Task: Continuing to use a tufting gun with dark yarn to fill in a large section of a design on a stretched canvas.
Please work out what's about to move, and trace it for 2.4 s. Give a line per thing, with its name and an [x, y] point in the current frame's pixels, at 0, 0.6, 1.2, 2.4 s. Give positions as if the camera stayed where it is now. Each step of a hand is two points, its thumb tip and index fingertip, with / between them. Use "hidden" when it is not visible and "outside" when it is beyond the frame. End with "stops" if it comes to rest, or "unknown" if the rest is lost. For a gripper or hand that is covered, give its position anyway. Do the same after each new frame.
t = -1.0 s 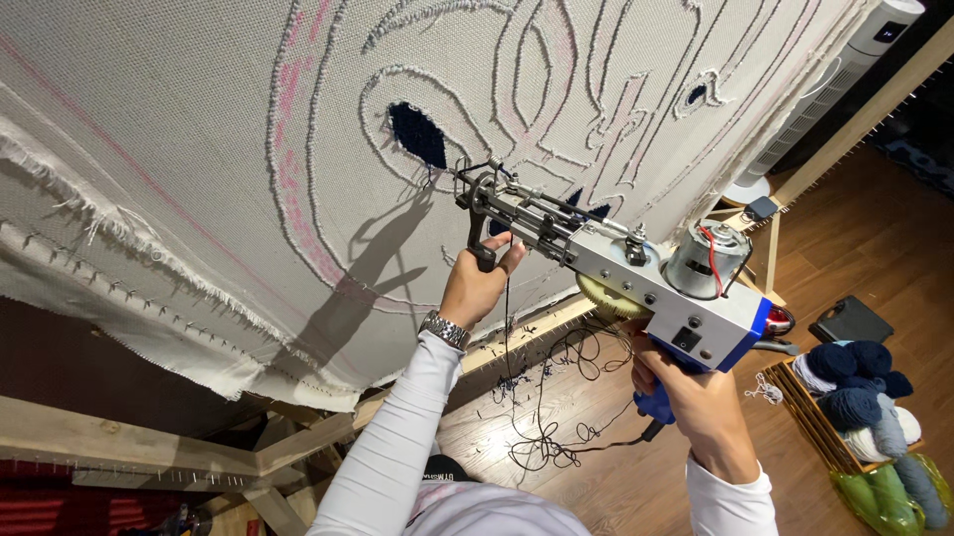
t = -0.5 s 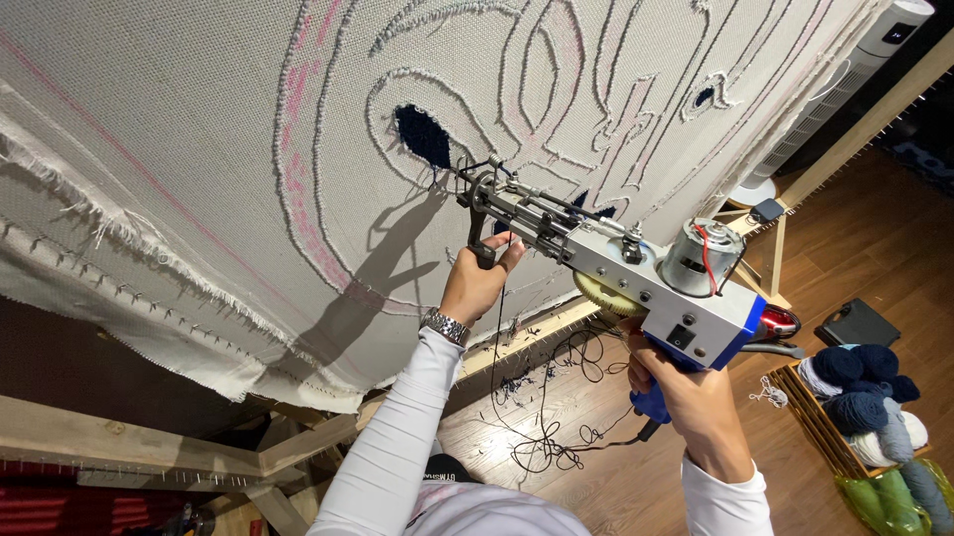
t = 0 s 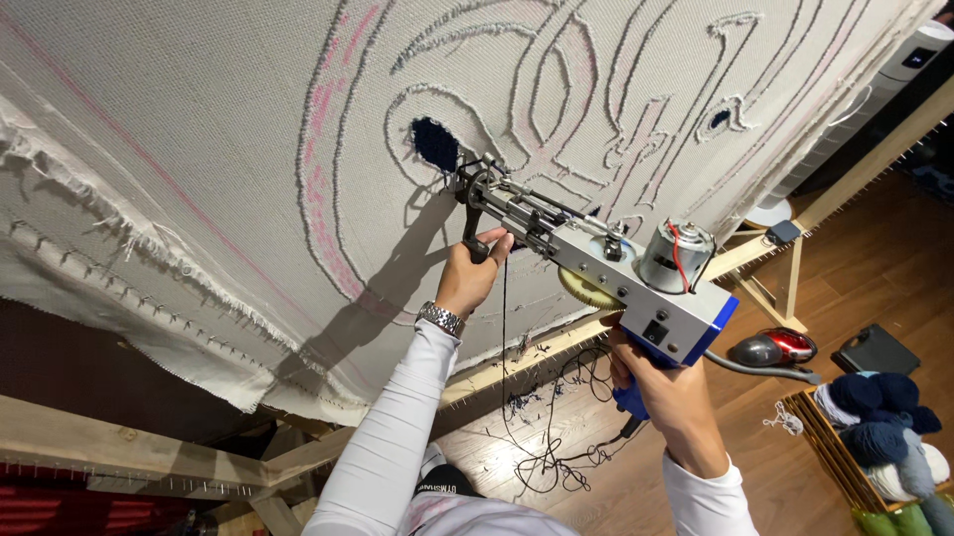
silver and blue tufting gun: [614, 275] [616, 266] [634, 269] [669, 310]
left hand: [510, 237]/[508, 235] [510, 229]/[500, 216] [524, 224]/[511, 208] [560, 295]/[557, 293]
right hand: [616, 335]/[617, 331] [614, 328]/[616, 318] [633, 330]/[632, 315] [666, 374]/[654, 359]

